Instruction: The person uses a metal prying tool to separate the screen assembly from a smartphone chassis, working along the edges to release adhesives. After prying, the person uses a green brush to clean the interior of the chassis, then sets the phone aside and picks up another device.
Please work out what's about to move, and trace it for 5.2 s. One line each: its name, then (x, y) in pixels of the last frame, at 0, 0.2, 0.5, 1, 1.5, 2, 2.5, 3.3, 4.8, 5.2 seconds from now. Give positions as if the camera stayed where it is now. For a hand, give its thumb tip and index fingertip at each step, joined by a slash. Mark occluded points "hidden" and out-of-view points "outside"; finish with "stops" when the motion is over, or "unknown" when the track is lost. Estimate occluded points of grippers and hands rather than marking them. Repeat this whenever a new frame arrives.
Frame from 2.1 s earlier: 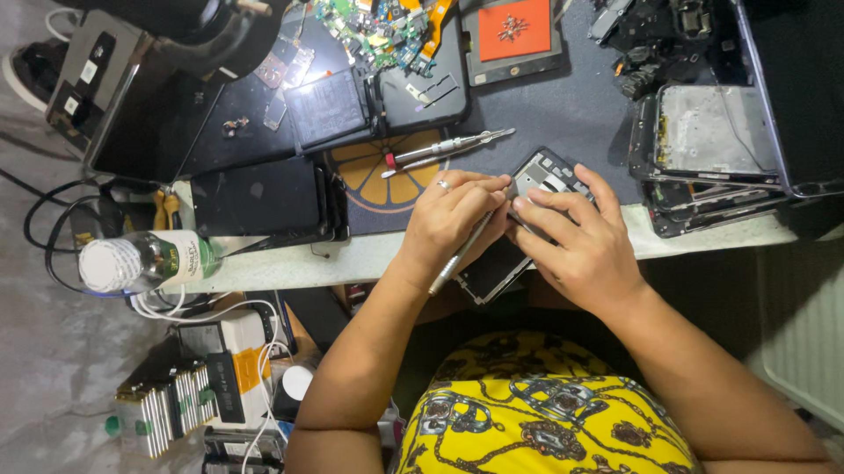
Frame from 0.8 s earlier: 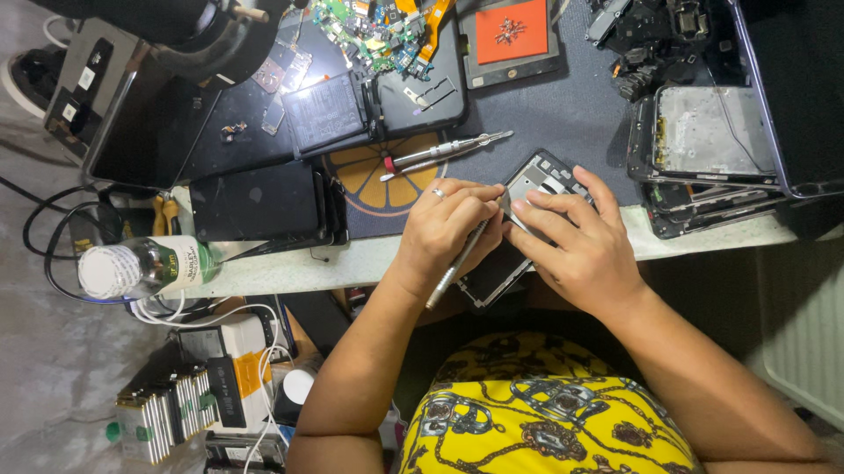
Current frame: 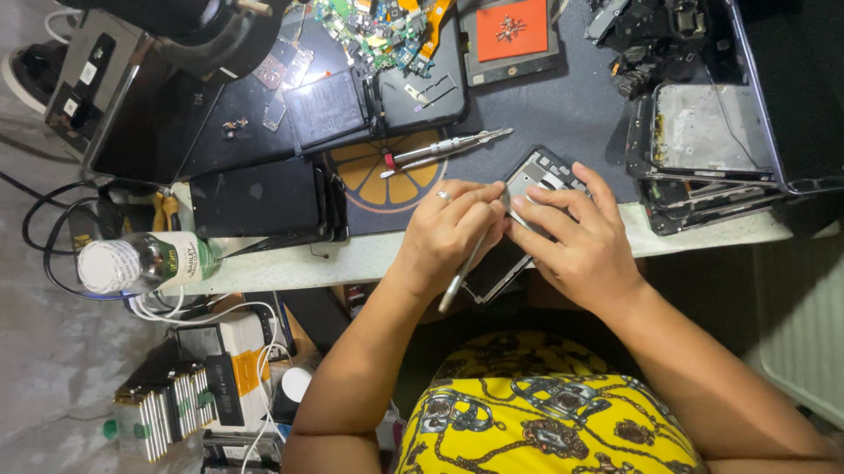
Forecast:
silver metal prying tool: (468, 261) (473, 259) (467, 256) (478, 246) (493, 236) (489, 231) (487, 232) (491, 217) (476, 220) (486, 221)
left hand: (501, 220)/(494, 212) (504, 213)/(497, 206) (504, 210)/(497, 207) (513, 200)/(506, 193) (520, 202)/(513, 192) (511, 204)/(508, 193) (517, 195)/(511, 191) (520, 192)/(512, 189) (512, 194)/(504, 191) (515, 190)/(515, 179)

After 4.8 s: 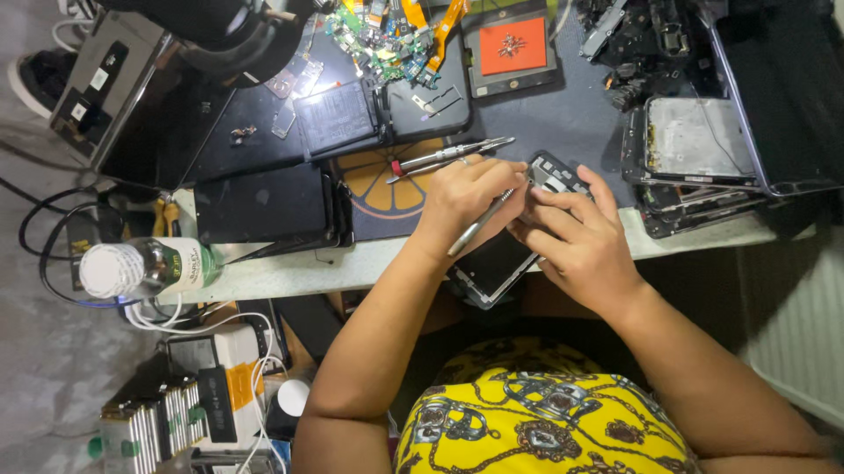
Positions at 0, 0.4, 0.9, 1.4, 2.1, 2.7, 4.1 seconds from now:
black and silver smartphone chassis: (522, 229) (524, 228) (509, 226) (490, 225) (495, 221) (503, 205) (502, 203)
silver metal prying tool: (485, 216) (494, 217) (457, 235) (433, 313) (441, 302) (392, 303) (388, 210)
left hand: (521, 191)/(513, 187) (523, 188)/(524, 177) (499, 194)/(495, 187) (462, 257)/(460, 255) (465, 256)/(461, 253) (416, 256)/(403, 249) (416, 187)/(407, 179)
right hand: (538, 246)/(519, 234) (540, 246)/(519, 234) (536, 274)/(514, 241) (535, 168)/(532, 158) (572, 172)/(567, 169) (506, 244)/(537, 183) (505, 249)/(507, 184)

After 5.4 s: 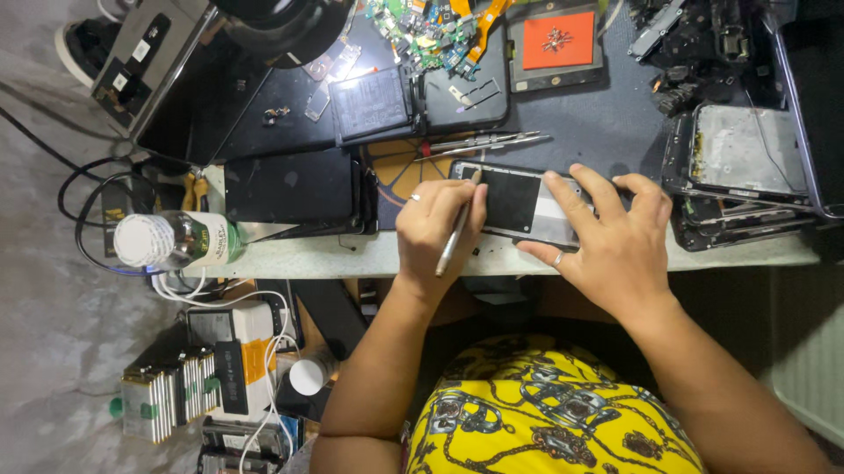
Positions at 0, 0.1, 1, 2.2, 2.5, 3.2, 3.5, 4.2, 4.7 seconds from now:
black and silver smartphone chassis: (527, 204) (526, 204) (488, 205) (489, 208) (489, 207) (487, 205) stops
silver metal prying tool: (458, 225) (466, 226) (460, 220) (473, 217) (469, 221) (523, 225) (512, 251) (435, 313) (391, 202)
left hand: (492, 185)/(483, 190) (494, 187)/(487, 192) (495, 187)/(488, 185) (513, 188)/(509, 190) (504, 185)/(495, 191) (559, 211)/(550, 199) (543, 243)/(534, 238) (484, 311)/(479, 297) (399, 215)/(385, 201)
right hand: (526, 245)/(555, 180) (525, 245)/(561, 176) (532, 259)/(552, 214) (530, 263)/(580, 200) (530, 263)/(580, 201) (542, 258)/(596, 169) (542, 256)/(595, 177) (526, 294)/(519, 287) (514, 248)/(522, 197)

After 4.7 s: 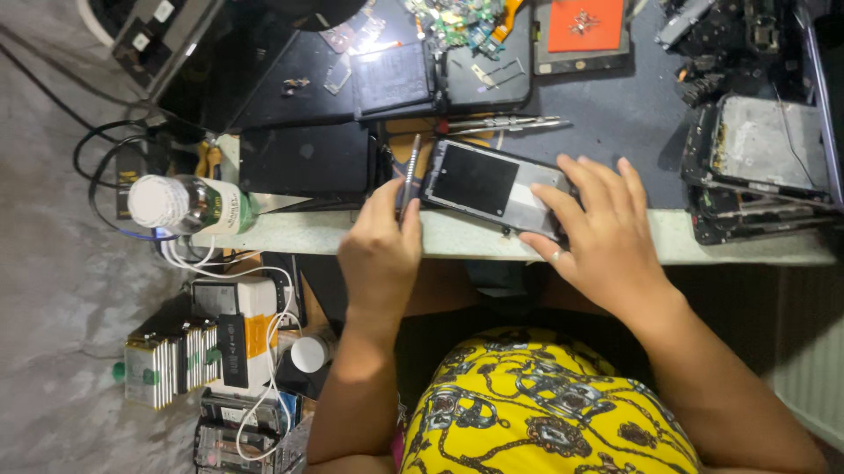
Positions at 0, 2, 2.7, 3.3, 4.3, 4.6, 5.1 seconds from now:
black and silver smartphone chassis: (504, 190) (570, 230) (560, 226) (580, 232) (582, 230) (593, 219) (593, 218)
green toothbrush: hidden outside (582, 250) (605, 264) (561, 232) (454, 220) (455, 221)
left hand: (415, 199)/(401, 184) (546, 54)/(535, 28) (525, 250)/(548, 227) (528, 248)/(550, 219) (502, 231)/(516, 209) (428, 252)/(440, 226) (434, 247)/(447, 218)
right hand: (527, 239)/(540, 187) (571, 276)/(610, 223) (559, 277)/(713, 219) (569, 280)/(717, 232) (575, 286)/(630, 225) (581, 278)/(620, 225) (583, 276)/(617, 227)

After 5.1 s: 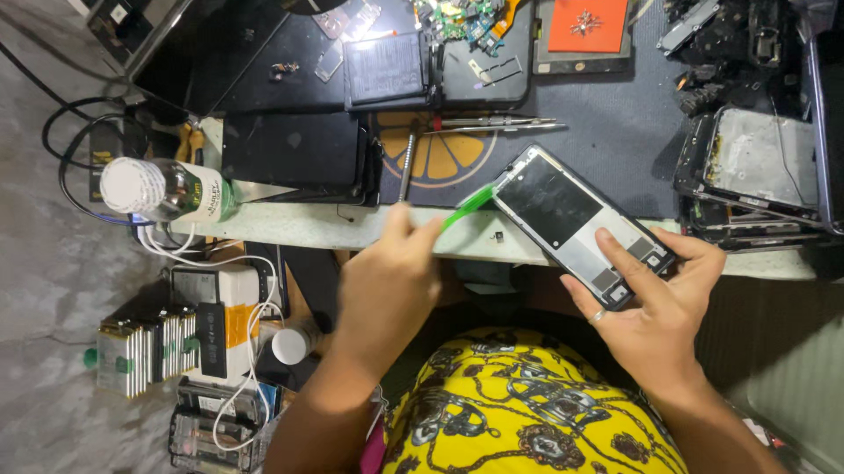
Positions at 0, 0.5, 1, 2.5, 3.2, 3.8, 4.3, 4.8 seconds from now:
black and silver smartphone chassis: (583, 228) (578, 230) (580, 219) (537, 240) (611, 187) (604, 188) (623, 187) (622, 189)
green toothbrush: (444, 224) (463, 208) (445, 200) (452, 214) (579, 187) (539, 221) (478, 200) (481, 200)
left hand: (422, 250)/(437, 221) (447, 226)/(459, 204) (432, 233)/(441, 211) (449, 226)/(442, 223) (540, 214)/(556, 188) (491, 242)/(510, 216) (470, 221)/(475, 205) (468, 232)/(478, 205)
right hand: (570, 284)/(605, 237) (570, 285)/(604, 239) (565, 272)/(608, 245) (544, 251)/(549, 201) (572, 209)/(588, 191) (567, 214)/(588, 194) (580, 202)/(628, 169) (578, 206)/(622, 175)

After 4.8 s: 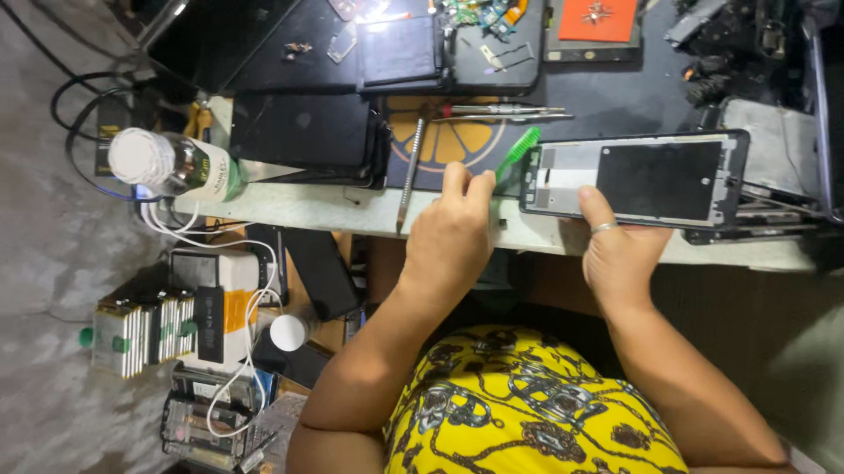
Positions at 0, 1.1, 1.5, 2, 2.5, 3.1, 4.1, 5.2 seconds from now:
black and silver smartphone chassis: (630, 179) (748, 255) (786, 249) (775, 235) (547, 192) (547, 188) (537, 195) (594, 119)
green toothbrush: (491, 183) (465, 230) (510, 235) (470, 188) (418, 197) (429, 160) (429, 149) (429, 149)
left hand: (475, 214)/(487, 187) (454, 223)/(460, 208) (496, 217)/(501, 209) (462, 216)/(465, 209) (408, 221)/(399, 200) (407, 195)/(404, 168) (460, 213)/(458, 192) (540, 167)/(537, 122)
right hand: (585, 195)/(631, 165) (715, 249)/(777, 235) (777, 256)/(808, 245) (748, 248)/(796, 229) (545, 239)/(555, 208) (775, 286)/(781, 283) (558, 240)/(573, 173) (614, 124)/(633, 92)

